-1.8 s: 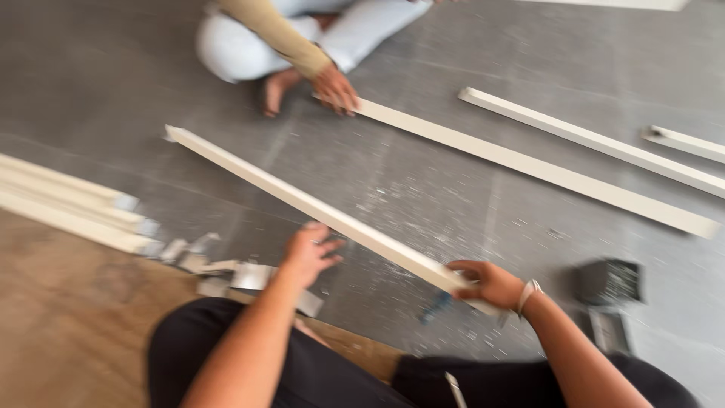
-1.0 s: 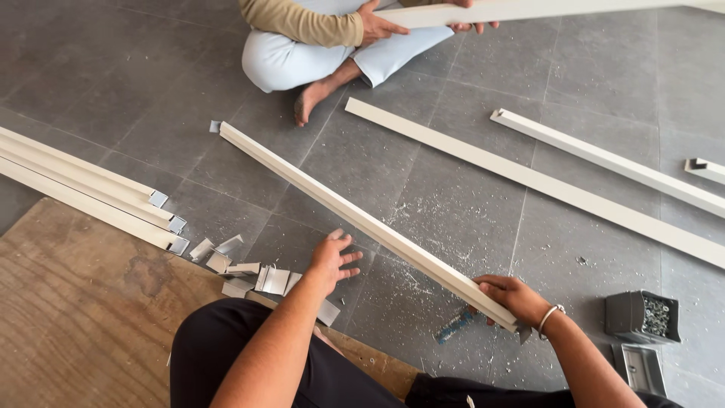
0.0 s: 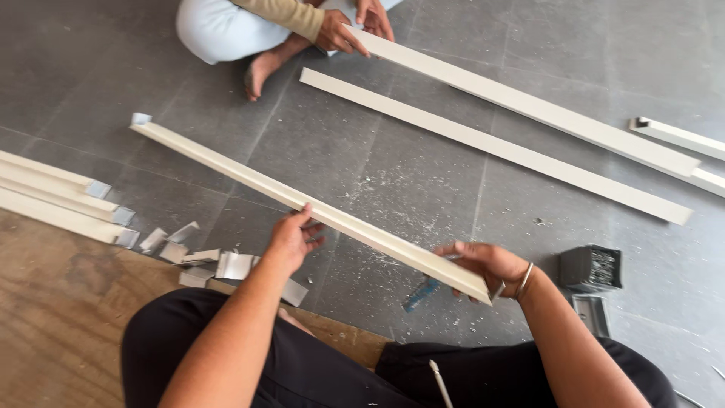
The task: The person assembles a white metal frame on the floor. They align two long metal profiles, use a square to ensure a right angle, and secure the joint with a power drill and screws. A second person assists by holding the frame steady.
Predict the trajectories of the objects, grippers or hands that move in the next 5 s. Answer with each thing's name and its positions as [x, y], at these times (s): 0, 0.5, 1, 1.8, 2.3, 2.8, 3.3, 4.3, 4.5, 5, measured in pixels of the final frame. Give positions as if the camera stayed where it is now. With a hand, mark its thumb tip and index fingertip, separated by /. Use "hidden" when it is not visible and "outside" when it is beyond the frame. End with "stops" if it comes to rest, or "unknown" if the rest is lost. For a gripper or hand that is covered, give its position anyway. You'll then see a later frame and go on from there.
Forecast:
white metal profile with corner brackets: [308, 206] [305, 201] [289, 195] [312, 204] [331, 205] [330, 202] [327, 202] [300, 212] [303, 214] [300, 204]
dark plastic box of screws: [590, 269] [590, 269] [590, 269] [590, 269] [590, 269] [590, 269] [590, 269] [590, 269] [590, 269] [648, 275]
left hand: [309, 204]/[314, 209] [303, 191]/[310, 208] [292, 200]/[303, 197] [311, 197]/[320, 212] [324, 206]/[331, 213] [325, 204]/[332, 211] [324, 201]/[332, 212] [318, 219]/[315, 235] [320, 226]/[299, 222] [343, 227]/[341, 200]
right hand: [456, 246]/[434, 256] [528, 211]/[499, 220] [481, 238]/[475, 235] [484, 223]/[470, 240] [495, 219]/[480, 238] [496, 215]/[482, 237] [494, 214]/[481, 233] [472, 254]/[474, 251] [527, 265]/[542, 213] [628, 283]/[627, 254]

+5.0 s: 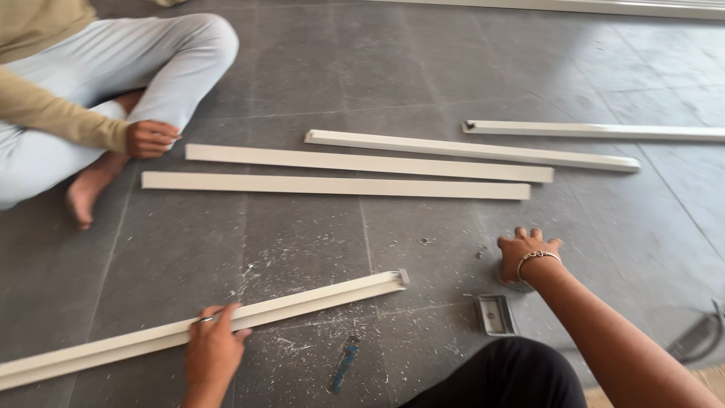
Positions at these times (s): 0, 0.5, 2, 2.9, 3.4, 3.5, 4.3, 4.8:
white metal profile with corner brackets: [187, 332] [305, 323] [273, 314] [342, 279] [368, 272] [369, 274] [337, 325] [337, 325]
long white metal profile: [338, 186] [362, 188] [154, 186] outside outside outside [53, 256] outside
left hand: [248, 332]/[236, 304] [310, 320]/[310, 308] [204, 233]/[196, 197] outside outside outside outside outside
right hand: [510, 274]/[501, 247] [380, 191]/[373, 178] [224, 213]/[212, 179] [391, 264]/[379, 260] [426, 267]/[423, 242] [413, 260]/[412, 230] [125, 336]/[124, 271] [236, 342]/[227, 294]

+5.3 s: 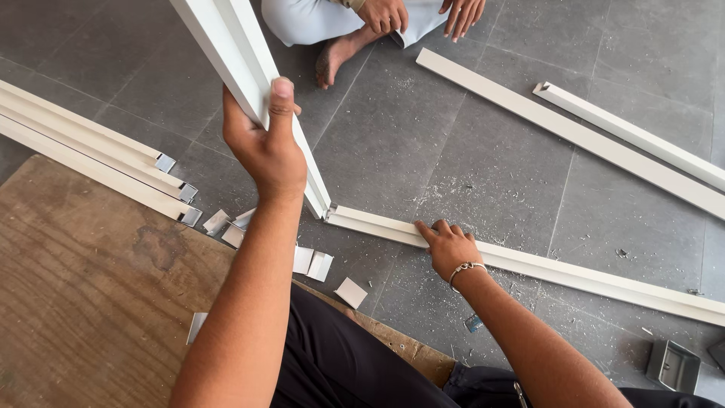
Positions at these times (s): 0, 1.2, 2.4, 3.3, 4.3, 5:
white metal profile with corner brackets: [527, 265] [537, 268] [471, 240] [326, 189] [290, 185] [290, 185]
long white metal profile: [255, 85] [267, 82] outside outside outside [591, 119]
left hand: [282, 83]/[271, 72] [302, 99]/[290, 83] [405, 225]/[410, 211] [450, 242]/[476, 194] outside [588, 200]/[595, 129]
right hand: [430, 248]/[417, 222] [432, 249]/[419, 222] outside outside unknown

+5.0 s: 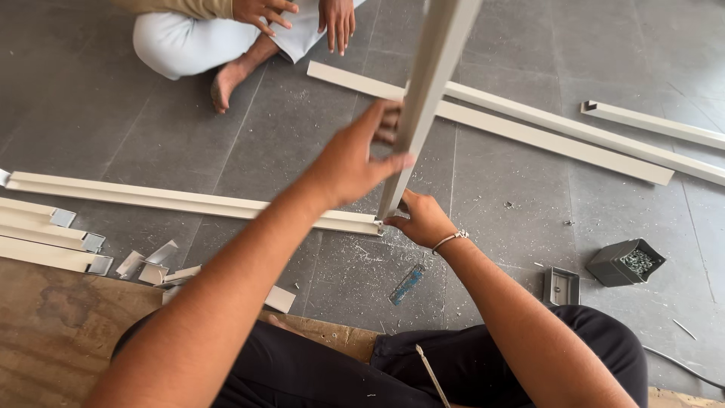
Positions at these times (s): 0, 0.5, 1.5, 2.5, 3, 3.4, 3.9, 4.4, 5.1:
white metal profile with corner brackets: [193, 203] [193, 203] [195, 203] [239, 203] [320, 219] [297, 216] [263, 211] [205, 203] [211, 205]
long white metal profile: [425, 96] [437, 117] [473, 130] [485, 135] stops
dark metal try square: hidden hidden hidden hidden outside outside outside [441, 226] [440, 224]
left hand: [420, 160]/[411, 103] [418, 167]/[411, 117] [359, 226]/[357, 209] [341, 237]/[334, 203] [344, 233]/[339, 204] unknown
right hand: [386, 224]/[390, 202] [392, 218]/[396, 203] [438, 228]/[448, 229] [611, 186]/[612, 194] outside outside outside [435, 229]/[435, 234] [439, 223]/[439, 232]

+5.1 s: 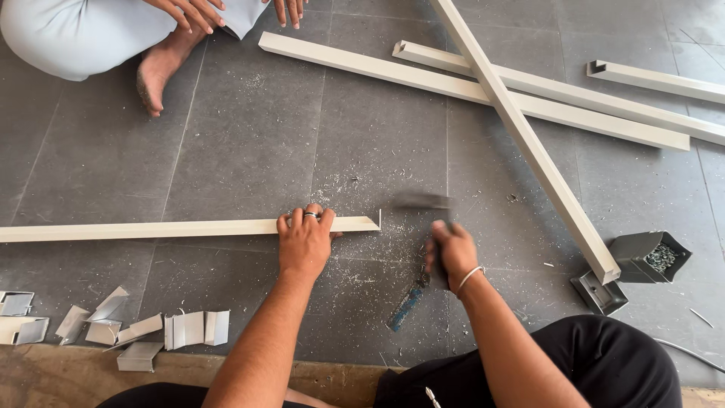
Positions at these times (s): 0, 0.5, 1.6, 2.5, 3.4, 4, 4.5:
long white metal profile: [504, 108] [504, 108] [496, 90] [500, 116] stops
dark metal try square: [438, 224] [433, 227] [438, 224] [438, 224] [425, 228] [428, 220] [418, 221]
right hand: [437, 222]/[438, 232] [433, 224]/[430, 232] [534, 195]/[559, 185] [470, 207]/[497, 197] [434, 221]/[434, 231] [424, 222]/[423, 232] [419, 219]/[418, 228]

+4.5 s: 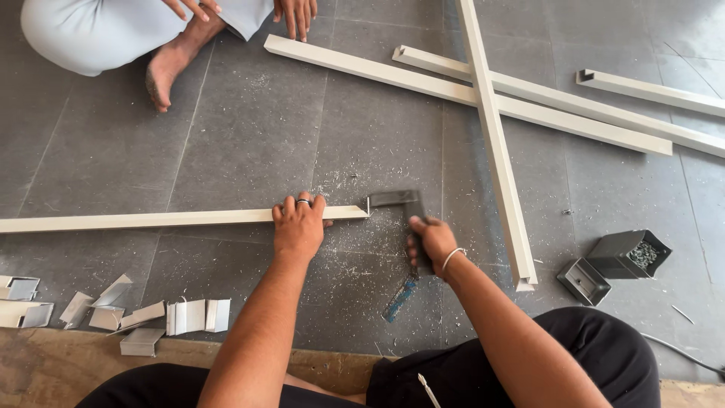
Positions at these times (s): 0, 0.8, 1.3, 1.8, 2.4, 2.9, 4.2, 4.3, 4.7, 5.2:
white metal profile with corner brackets: [164, 219] [156, 219] [149, 224] [144, 228] [150, 230] [144, 230] [147, 228] [142, 228] [148, 227] [152, 228]
long white metal profile: [491, 119] [491, 119] [484, 110] [538, 132] [506, 136] [408, 137] [363, 152] [358, 151] [363, 138] [382, 145]
dark metal try square: [413, 218] [428, 215] [434, 212] [434, 212] [434, 212] hidden hidden hidden hidden hidden
left hand: [331, 218]/[317, 204] [334, 221]/[317, 203] [338, 237]/[326, 206] [336, 238]/[328, 209] [335, 247]/[329, 208] [337, 246]/[331, 209] [378, 241]/[367, 211] stops
right hand: [414, 216]/[413, 225] [426, 216]/[433, 220] [485, 199]/[519, 182] [474, 174]/[502, 155] [437, 118]/[462, 102] [375, 142]/[400, 121] [365, 230]/[365, 197] [365, 227]/[365, 195] [362, 228]/[363, 193] [363, 235]/[367, 196]

